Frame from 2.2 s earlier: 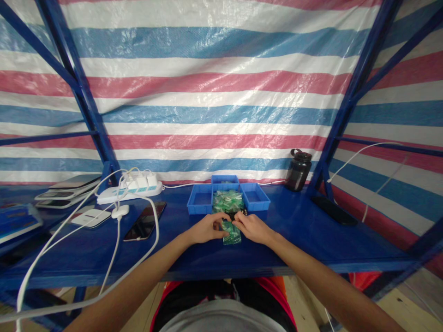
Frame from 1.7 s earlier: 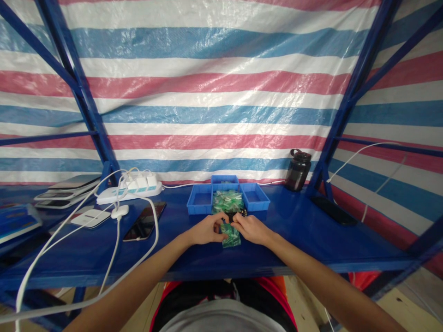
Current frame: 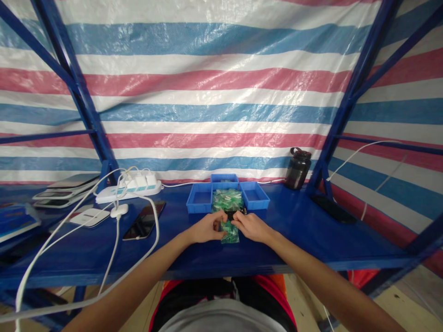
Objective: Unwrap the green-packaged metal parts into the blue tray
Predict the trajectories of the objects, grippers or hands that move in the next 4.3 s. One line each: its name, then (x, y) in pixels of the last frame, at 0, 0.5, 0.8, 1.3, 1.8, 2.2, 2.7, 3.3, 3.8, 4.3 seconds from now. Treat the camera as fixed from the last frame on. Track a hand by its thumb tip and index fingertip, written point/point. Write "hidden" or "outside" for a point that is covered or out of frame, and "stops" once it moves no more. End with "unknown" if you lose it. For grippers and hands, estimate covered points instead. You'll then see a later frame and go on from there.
left hand: (228, 236)/(225, 225) (228, 235)/(228, 223) (229, 236)/(227, 225) (228, 235)/(227, 224) (228, 233)/(225, 226) (228, 233)/(226, 223) (227, 230)/(228, 220) stops

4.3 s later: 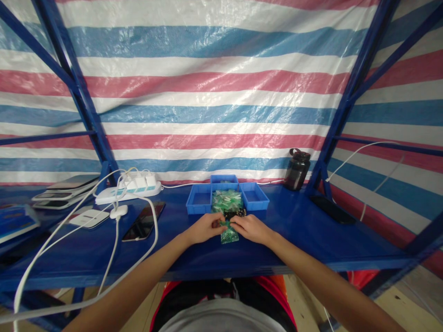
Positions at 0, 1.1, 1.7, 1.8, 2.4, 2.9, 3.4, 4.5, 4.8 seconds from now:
left hand: (228, 229)/(224, 228) (229, 227)/(223, 232) (229, 225)/(219, 232) (229, 224)/(220, 232) (229, 228)/(226, 230) (227, 230)/(225, 231) (227, 232)/(226, 232) (228, 238)/(227, 231) (229, 239)/(227, 230)
right hand: (232, 226)/(230, 225) (232, 227)/(234, 228) (231, 228)/(234, 228) (231, 228)/(234, 228) (231, 231)/(231, 229) (231, 230)/(233, 229) stops

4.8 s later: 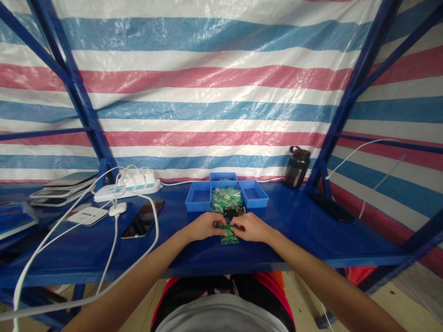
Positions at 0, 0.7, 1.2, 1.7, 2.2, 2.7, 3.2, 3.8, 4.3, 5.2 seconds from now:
left hand: (228, 236)/(226, 228) (227, 231)/(225, 228) (229, 240)/(225, 230) (227, 242)/(224, 229) (228, 241)/(224, 228) (229, 240)/(231, 228) (229, 240)/(228, 231) (229, 241)/(228, 230) (229, 246)/(229, 230) (228, 240)/(228, 232)
right hand: (233, 229)/(232, 230) (230, 241)/(234, 230) (232, 238)/(234, 231) (230, 236)/(234, 229) (229, 235)/(232, 228) (229, 233)/(235, 229) (229, 235)/(235, 230) (226, 235)/(233, 227) (226, 237)/(233, 227) (231, 235)/(234, 229)

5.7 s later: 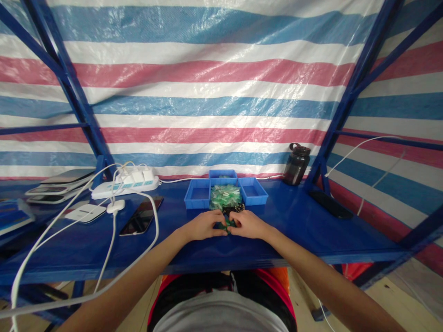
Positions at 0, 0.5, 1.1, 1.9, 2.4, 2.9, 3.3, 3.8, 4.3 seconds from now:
green plastic packet: (227, 225) (228, 225) (227, 222) (232, 196) (226, 176) stops
green plastic packet: hidden hidden hidden hidden hidden hidden (224, 193) (231, 195) (231, 219)
left hand: (227, 235)/(226, 229) (226, 234)/(227, 229) (226, 222)/(225, 227) (221, 215)/(222, 212) (219, 221)/(220, 222) (223, 221)/(221, 222) (223, 222)/(222, 225) (226, 222)/(218, 225) (226, 222)/(221, 222)
right hand: (229, 230)/(232, 225) (228, 232)/(234, 226) (228, 224)/(234, 227) (230, 198)/(231, 199) (229, 187)/(229, 182) (227, 199)/(225, 191) (228, 191)/(226, 192) (236, 191)/(235, 194) (236, 214)/(237, 216)

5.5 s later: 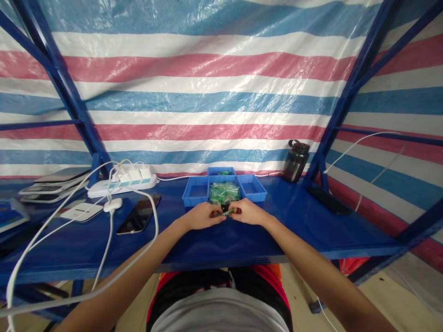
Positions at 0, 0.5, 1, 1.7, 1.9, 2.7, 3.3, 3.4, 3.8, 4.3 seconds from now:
left hand: (225, 218)/(220, 219) (223, 217)/(218, 219) (224, 220)/(220, 220) (223, 207)/(215, 221) (224, 211)/(216, 219) (226, 220)/(220, 222) (225, 219)/(220, 223) (226, 220)/(221, 223) (226, 221)/(221, 222) (226, 224)/(218, 222)
right hand: (232, 216)/(230, 215) (226, 218)/(234, 220) (226, 217)/(233, 219) (225, 218)/(231, 217) (225, 219)/(229, 216) (224, 224)/(229, 220) stops

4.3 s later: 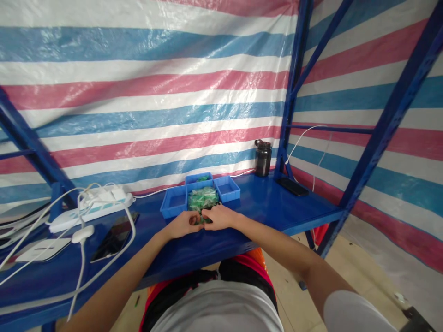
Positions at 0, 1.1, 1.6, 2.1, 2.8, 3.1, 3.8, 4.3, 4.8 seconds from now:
left hand: (204, 226)/(197, 226) (201, 229)/(195, 229) (202, 230)/(196, 228) (197, 225)/(194, 226) (197, 224)/(195, 223) (198, 223)/(195, 223) (197, 223)/(196, 222) (198, 220)/(196, 222) (198, 219)/(199, 218)

